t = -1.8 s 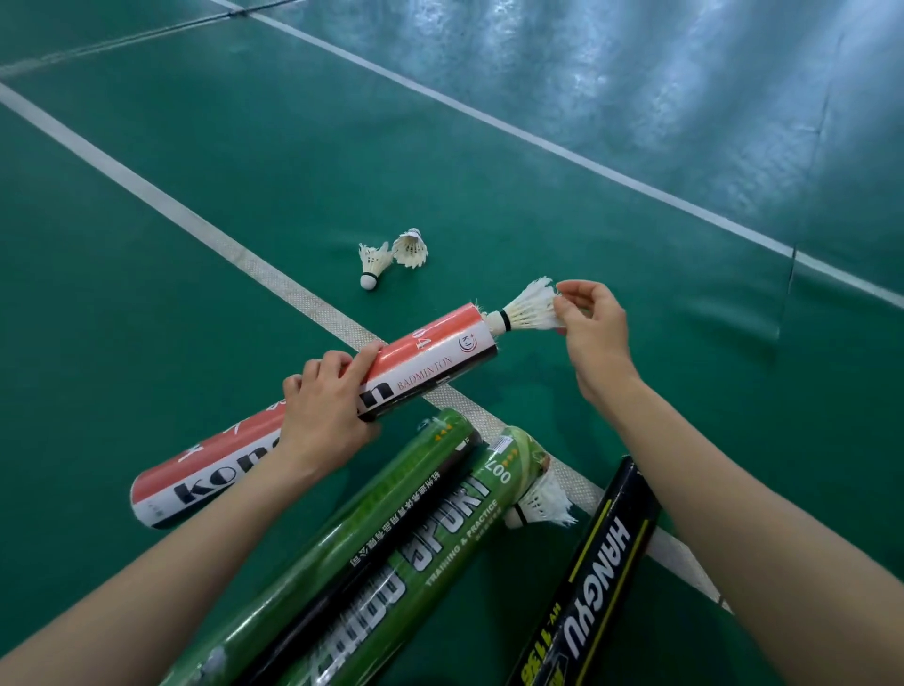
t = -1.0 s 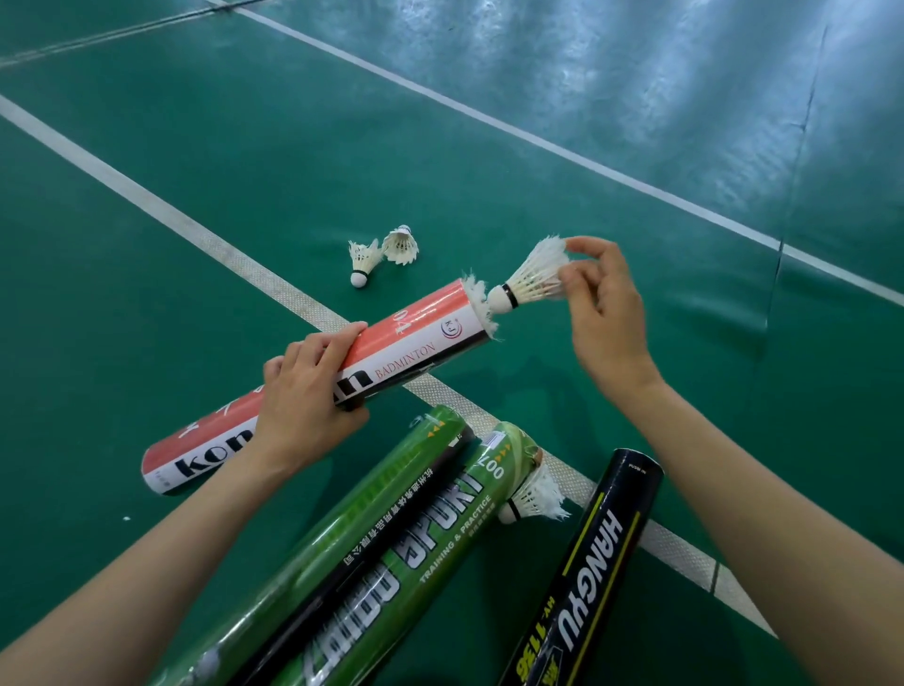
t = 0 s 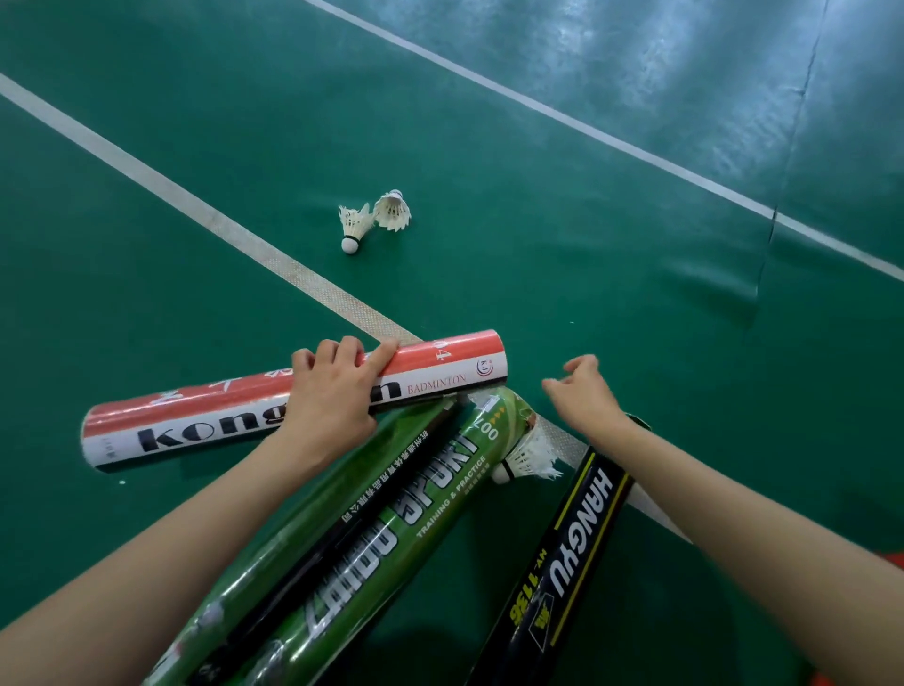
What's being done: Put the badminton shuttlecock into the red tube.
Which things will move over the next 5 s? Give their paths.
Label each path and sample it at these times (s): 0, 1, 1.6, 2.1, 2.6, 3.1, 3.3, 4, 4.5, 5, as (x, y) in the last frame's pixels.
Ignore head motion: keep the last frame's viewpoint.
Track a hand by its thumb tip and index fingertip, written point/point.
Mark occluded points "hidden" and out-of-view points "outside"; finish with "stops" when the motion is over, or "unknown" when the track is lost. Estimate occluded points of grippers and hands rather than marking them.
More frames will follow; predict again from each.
red and white shuttlecock tube: (297, 402) (285, 427) (250, 367) (188, 365) (195, 363) (190, 362) (187, 361) (245, 386) (265, 374) (232, 368)
white feather shuttlecock: (530, 457) (526, 302) (392, 234) hidden hidden hidden hidden hidden hidden hidden
white feather shuttlecock: (393, 211) (393, 211) (393, 211) (393, 211) (386, 203) (399, 229) (418, 271) (456, 269) (442, 255) hidden
left hand: (375, 402)/(392, 329) (370, 418)/(368, 338) (319, 355)/(303, 280) (268, 327)/(231, 272) (272, 327)/(228, 273) (273, 328)/(228, 275) (274, 329)/(230, 274) (326, 373)/(314, 297) (328, 370)/(312, 291) (306, 354)/(292, 282)
right hand: (545, 379)/(562, 370) (543, 270)/(542, 254) (410, 211)/(419, 207) (358, 234)/(362, 211) (377, 204)/(388, 181) (384, 226)/(418, 221) (403, 258)/(427, 255) (466, 282)/(472, 231) (451, 269)/(435, 224) (377, 237)/(389, 222)

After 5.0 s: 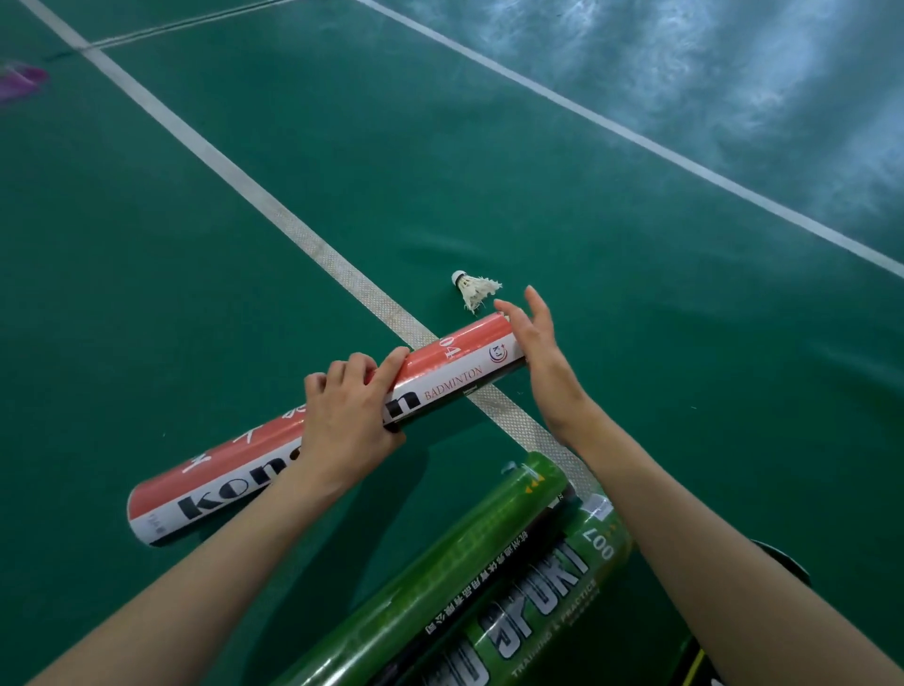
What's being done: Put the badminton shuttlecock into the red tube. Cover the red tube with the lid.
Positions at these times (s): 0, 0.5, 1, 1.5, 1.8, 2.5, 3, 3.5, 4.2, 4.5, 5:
red and white shuttlecock tube: (328, 429) (290, 423) (282, 431) (371, 426) (387, 417) (404, 456) (352, 650) outside outside outside outside
white feather shuttlecock: (475, 290) (466, 289) (493, 317) (570, 338) (602, 353) hidden hidden hidden hidden hidden hidden
left hand: (403, 419)/(400, 340) (368, 395)/(350, 327) (360, 411)/(353, 336) (442, 425)/(443, 341) (455, 421)/(467, 342) (487, 474)/(513, 380) (498, 671)/(504, 514) outside/(465, 580) outside outside outside
right hand: (506, 310)/(513, 287) (466, 276)/(467, 280) (493, 305)/(496, 303) (587, 309)/(559, 312) (638, 317)/(627, 303) (637, 402)/(632, 370) (600, 502)/(595, 506) (577, 555)/(575, 535) outside outside outside

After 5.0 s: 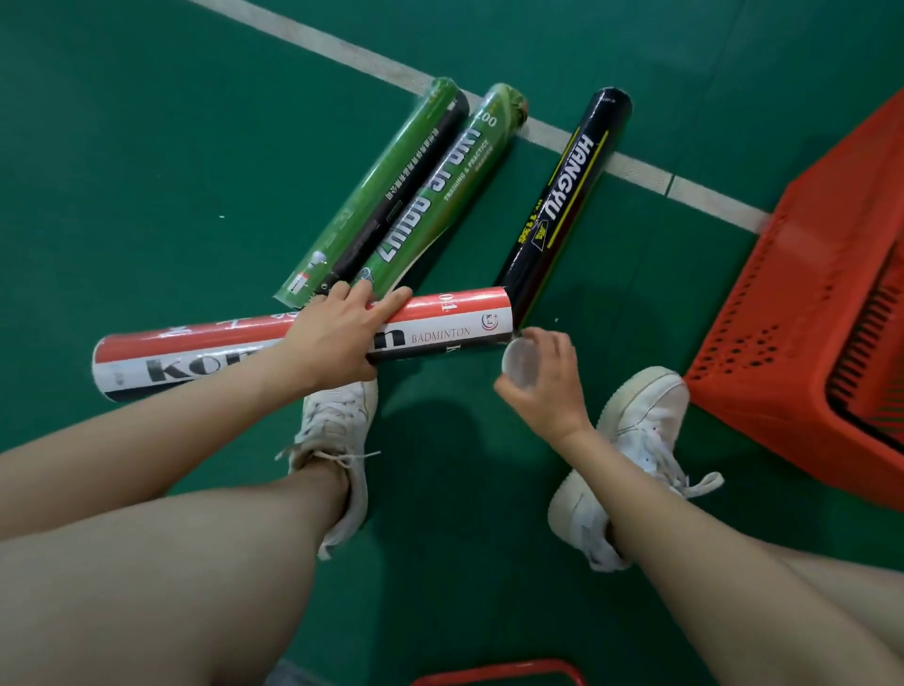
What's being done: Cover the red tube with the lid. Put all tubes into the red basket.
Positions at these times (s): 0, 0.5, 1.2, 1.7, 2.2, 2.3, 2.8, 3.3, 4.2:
red and white shuttlecock tube: (304, 345) (346, 169) outside outside outside outside outside (470, 159) outside
round white tube lid: (520, 362) (653, 14) hidden hidden outside outside (662, 133) (442, 315) (809, 277)
black Hangyu tube: (559, 206) (559, 206) (559, 206) (559, 206) (559, 206) (559, 206) (559, 206) (551, 223) outside
left hand: (379, 359)/(407, 276) (435, 208)/(437, 29) outside outside outside outside outside (500, 216)/(458, 183) outside
right hand: (501, 375)/(523, 335) outside unknown

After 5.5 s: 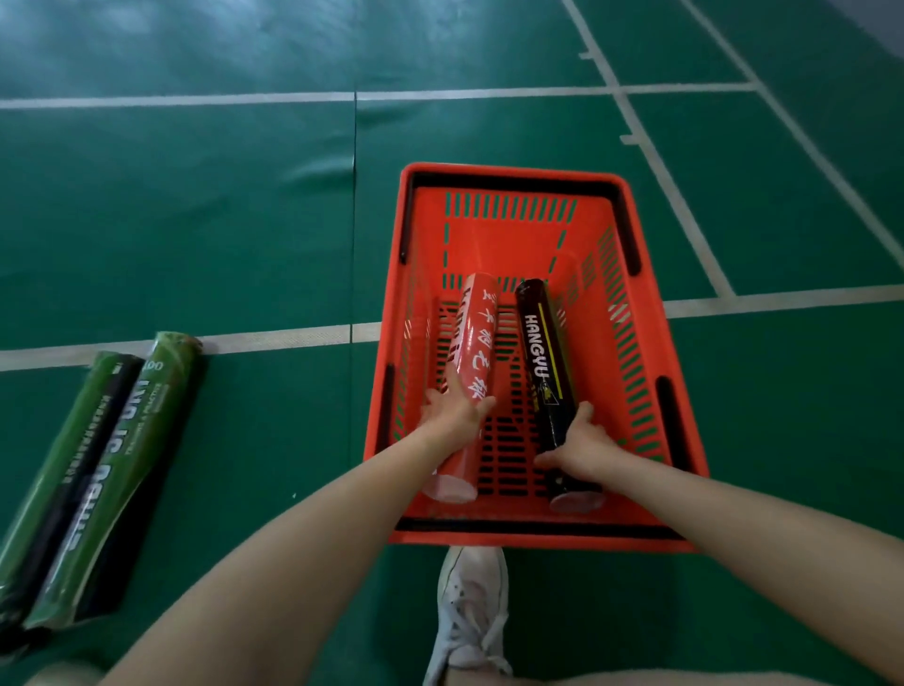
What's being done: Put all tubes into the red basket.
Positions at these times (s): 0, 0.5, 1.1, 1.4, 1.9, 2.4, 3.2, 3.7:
green shuttlecock tube: (64, 488) (64, 488) (64, 488) (60, 488) (71, 472) (72, 368) (441, 301) (468, 341)
green shuttlecock tube: (120, 478) (120, 478) (120, 478) (90, 474) (121, 460) (161, 350) (537, 337) (526, 373)
left hand: (491, 396)/(445, 362) (460, 421)/(467, 416) (9, 512)/(23, 483) outside (42, 564)/(0, 532) (44, 437)/(43, 429) (463, 359)/(419, 354) (484, 383)/(417, 351)
right hand: (531, 459)/(582, 409) (492, 371)/(498, 344) (108, 431)/(115, 390) (97, 491)/(146, 438) (78, 516)/(157, 482) (144, 375)/(198, 334) (519, 343)/(564, 304) (501, 388)/(543, 347)

